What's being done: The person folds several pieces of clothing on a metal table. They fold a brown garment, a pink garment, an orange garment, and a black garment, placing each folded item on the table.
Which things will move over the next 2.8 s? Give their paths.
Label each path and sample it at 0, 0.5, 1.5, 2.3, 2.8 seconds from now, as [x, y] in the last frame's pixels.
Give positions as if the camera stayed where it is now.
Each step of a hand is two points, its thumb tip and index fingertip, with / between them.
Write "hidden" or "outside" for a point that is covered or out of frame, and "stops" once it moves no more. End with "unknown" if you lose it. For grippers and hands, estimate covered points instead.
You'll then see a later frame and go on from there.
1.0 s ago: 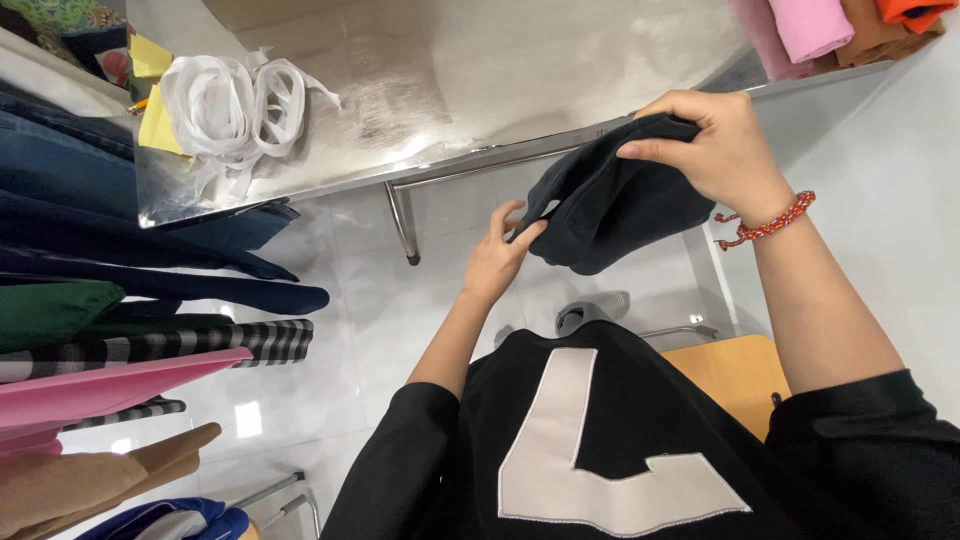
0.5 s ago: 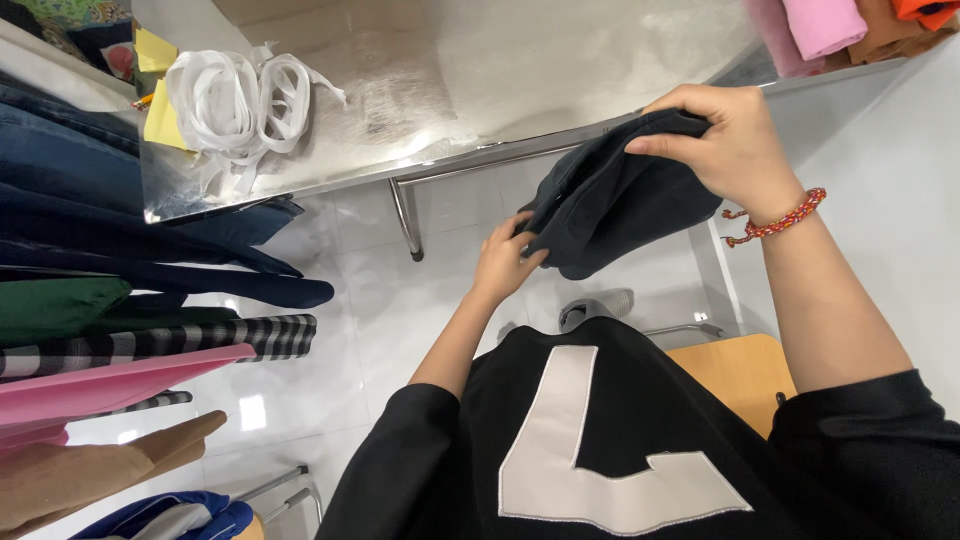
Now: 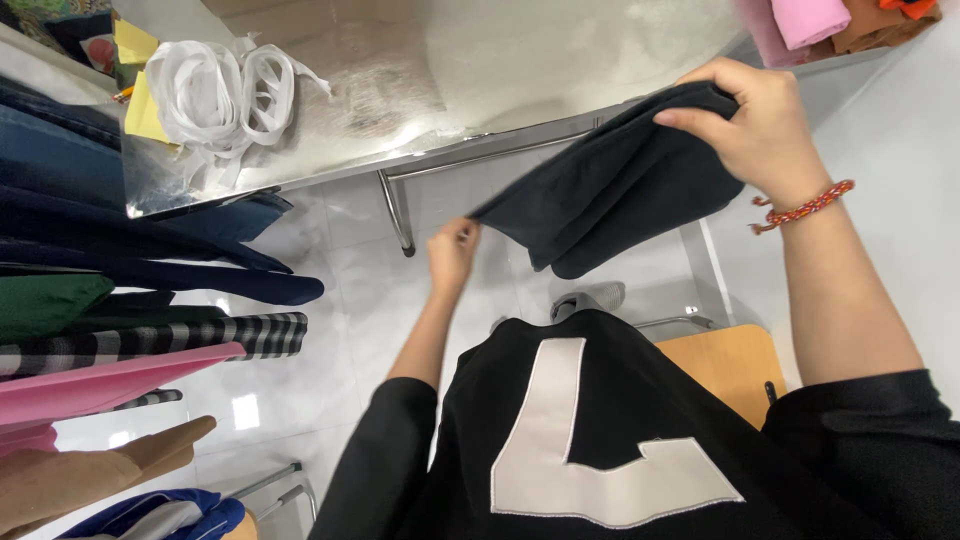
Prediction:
black garment: [627, 187] [633, 170] [596, 154] [580, 157] [615, 98]
left hand: [475, 227]/[476, 233] [494, 184]/[496, 185] [446, 145]/[453, 147] [390, 151]/[397, 152] [400, 70]/[404, 53]
right hand: [659, 114]/[679, 96] [778, 114]/[779, 100] [773, 65]/[777, 55] [697, 63]/[722, 65] outside

